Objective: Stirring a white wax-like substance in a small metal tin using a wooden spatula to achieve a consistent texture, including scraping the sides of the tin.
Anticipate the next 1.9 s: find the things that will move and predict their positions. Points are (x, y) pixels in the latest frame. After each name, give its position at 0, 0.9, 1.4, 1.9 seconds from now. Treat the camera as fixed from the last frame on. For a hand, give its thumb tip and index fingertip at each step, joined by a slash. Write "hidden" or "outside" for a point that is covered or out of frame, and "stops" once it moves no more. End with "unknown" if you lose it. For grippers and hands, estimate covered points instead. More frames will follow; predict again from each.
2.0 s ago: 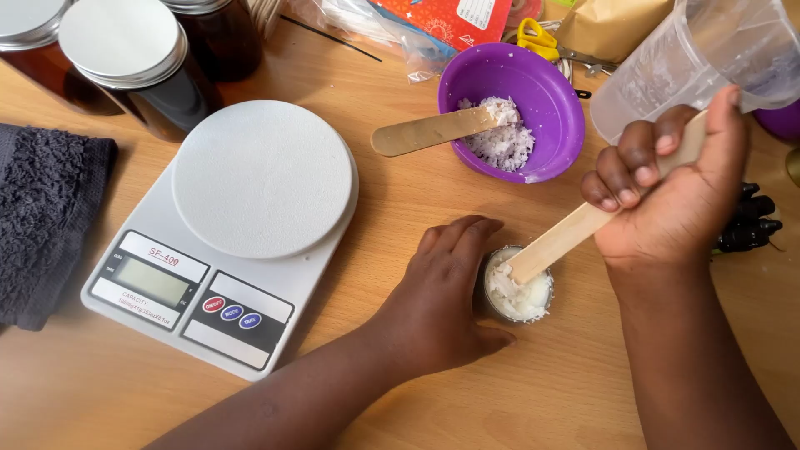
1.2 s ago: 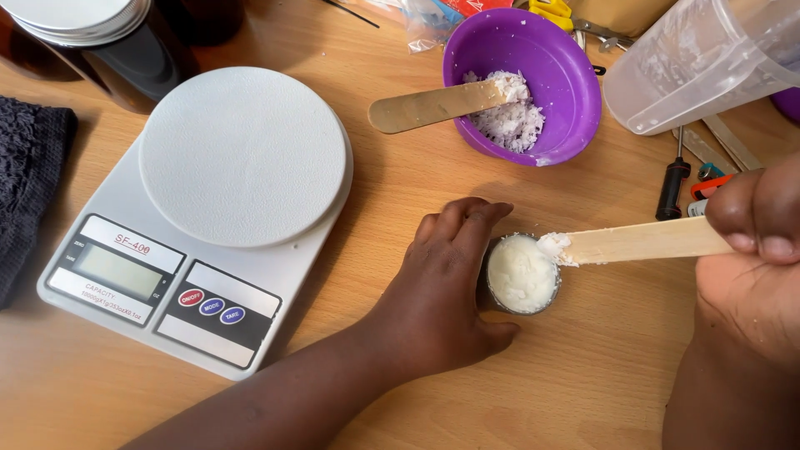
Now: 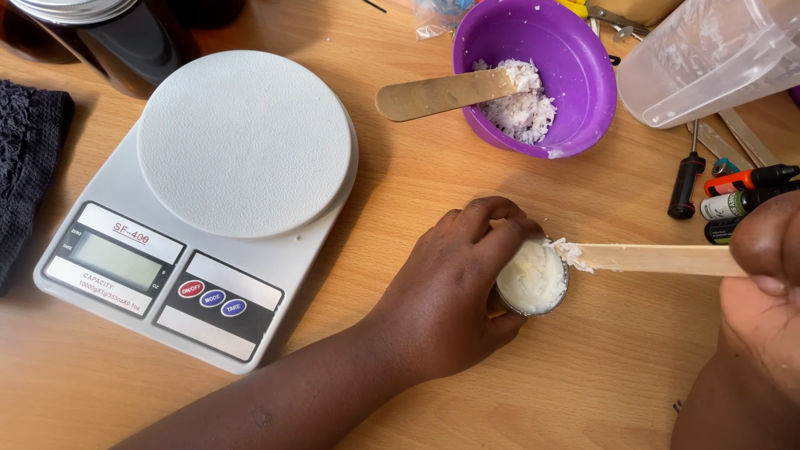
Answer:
pale wooden spatula: (706, 260) (667, 252) (650, 228) (629, 176)
left hand: (515, 313)/(540, 233) (511, 306)/(523, 242) (513, 308)/(528, 239) (514, 317)/(526, 246)
right hand: (792, 254)/outside (776, 252)/(787, 282) (767, 205)/(773, 241) (766, 55)/(720, 128)

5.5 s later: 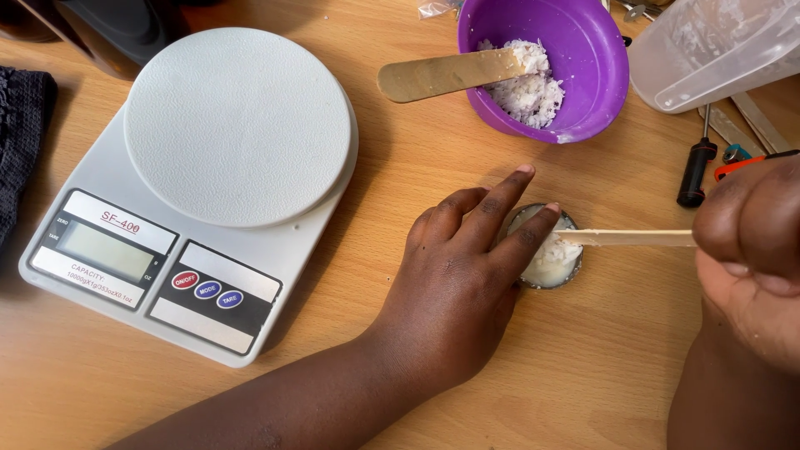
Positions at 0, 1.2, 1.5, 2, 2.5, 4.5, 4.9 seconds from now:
small metal tin of white wax: (545, 247) (537, 249) (537, 249) (537, 248) (536, 249) hidden outside
pale wooden spatula: (681, 238) (689, 214) (685, 200) (671, 175) (664, 161) outside outside
left hand: (505, 278)/(553, 207) (528, 297)/(513, 222) (530, 298)/(515, 224) (532, 304)/(520, 220) (534, 304)/(518, 217) unknown
right hand: (773, 261)/outside (799, 192)/outside (789, 171)/(797, 201) (793, 114)/(790, 160) (789, 86)/(784, 139) outside/(742, 79) outside

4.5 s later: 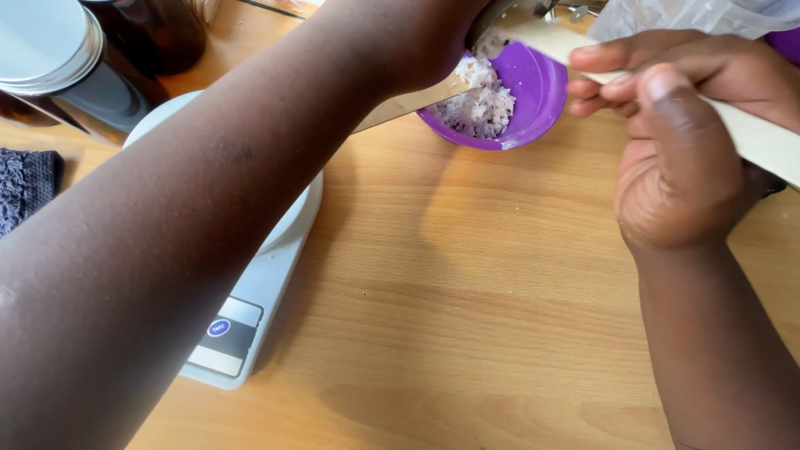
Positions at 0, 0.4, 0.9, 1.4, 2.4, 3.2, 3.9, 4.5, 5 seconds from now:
small metal tin of white wax: hidden (508, 19) (512, 22) (508, 22) (500, 18) (533, 27) outside (499, 263) (498, 278)
pale wooden spatula: (669, 98) (684, 60) (668, 58) (638, 136) (634, 143) (729, 65) (707, 47) (680, 51) (633, 89)
right hand: (653, 75)/(621, 89) (740, 27)/(675, 51) (752, 9)/(677, 44) (601, 124)/(604, 120) (576, 98)/(555, 97) outside/(701, 24) outside/(750, 41) outside/(725, 49) (667, 36)/(609, 68)

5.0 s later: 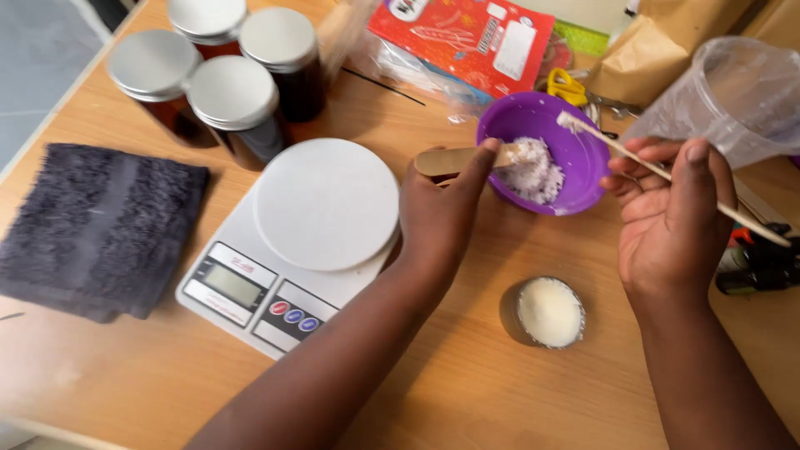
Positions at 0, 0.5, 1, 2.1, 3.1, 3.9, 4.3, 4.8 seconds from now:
pale wooden spatula: (669, 176) (634, 204) (614, 196) (612, 214) (628, 195) (617, 209) (662, 225) (610, 206)
darker brown wooden spatula: (472, 159) (485, 166) (502, 176) (482, 167) (503, 168) (494, 168) (486, 155) (483, 157)
left hand: (489, 146)/(479, 185) (456, 160)/(475, 166) (489, 177)/(496, 173) (467, 164)/(478, 164) (486, 168)/(492, 163) (480, 166)/(490, 162) (461, 159)/(474, 160) (462, 161)/(478, 160)
right hand: (695, 145)/(651, 159) (675, 204)/(641, 190) (632, 201)/(619, 195) (616, 224)/(601, 209) (649, 196)/(649, 201) (629, 208)/(623, 201) (667, 222)/(665, 221) (599, 209)/(618, 194)

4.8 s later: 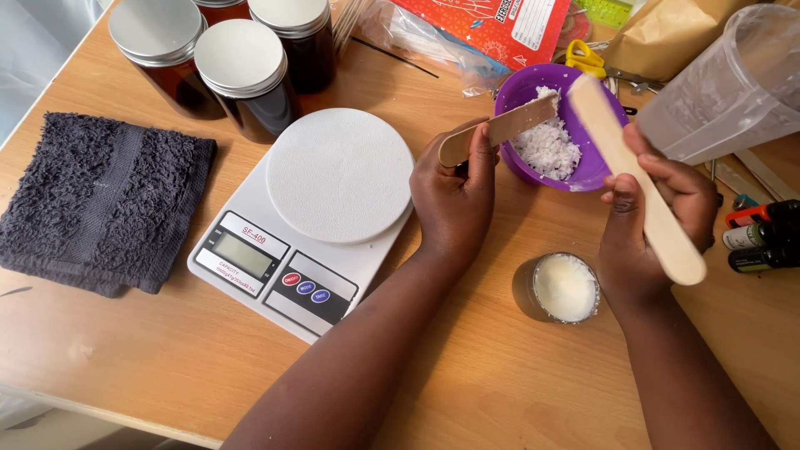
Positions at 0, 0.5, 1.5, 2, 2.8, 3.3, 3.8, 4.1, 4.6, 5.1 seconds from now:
pale wooden spatula: (635, 177) (626, 174) (641, 183) (652, 174) (638, 220) (651, 190) (646, 195) (648, 205) (692, 170) (696, 176)
darker brown wooden spatula: (500, 129) (508, 136) (508, 134) (513, 141) (512, 141) (524, 147) (532, 153) (530, 155) (539, 162) (508, 141)
left hand: (481, 131)/(496, 131) (493, 136)/(502, 134) (495, 137)/(503, 132) (519, 145)/(519, 133) (497, 160)/(521, 143) (512, 164)/(536, 155) (523, 177)/(546, 169) (529, 180)/(548, 174) (523, 177)/(543, 178) (497, 145)/(505, 138)
right hand: (623, 180)/(643, 165) (616, 164)/(620, 163) (637, 169)/(635, 169) (643, 161)/(650, 158) (628, 215)/(632, 201) (646, 179)/(646, 171) (636, 189)/(640, 176) (642, 198)/(649, 183) (710, 150)/(706, 155) (738, 164)/(730, 170)

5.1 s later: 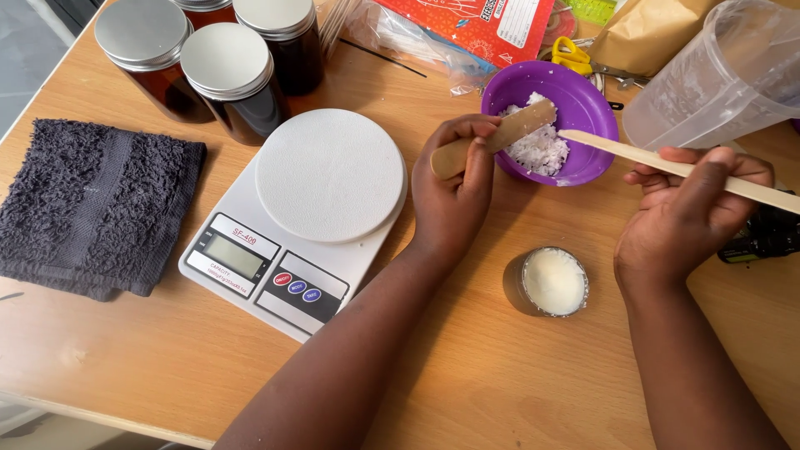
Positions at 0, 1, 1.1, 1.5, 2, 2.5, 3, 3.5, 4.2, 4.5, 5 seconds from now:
pale wooden spatula: (681, 169) (673, 212) (667, 205) (677, 214) (659, 224) (658, 213) (645, 193) (627, 174) (565, 183) (571, 184) (673, 218)
left hand: (483, 141)/(490, 134) (534, 307)/(557, 241) (542, 313)/(556, 247) (553, 315)/(549, 248) (543, 312)/(553, 245) (545, 310)/(553, 245) (544, 311)/(553, 246) (545, 312)/(553, 246) (544, 310)/(541, 254) (548, 316)/(541, 248) (546, 327)/(542, 236)
right hand: (721, 156)/(714, 162) outside/(732, 154) outside/(726, 144) (794, 158)/(791, 181) (784, 193)/(778, 219) (783, 169)/(774, 197) (763, 125)/(762, 151) (757, 72)/(711, 118) (591, 56)/(581, 104) (588, 61)/(586, 101) (786, 156)/(781, 185)

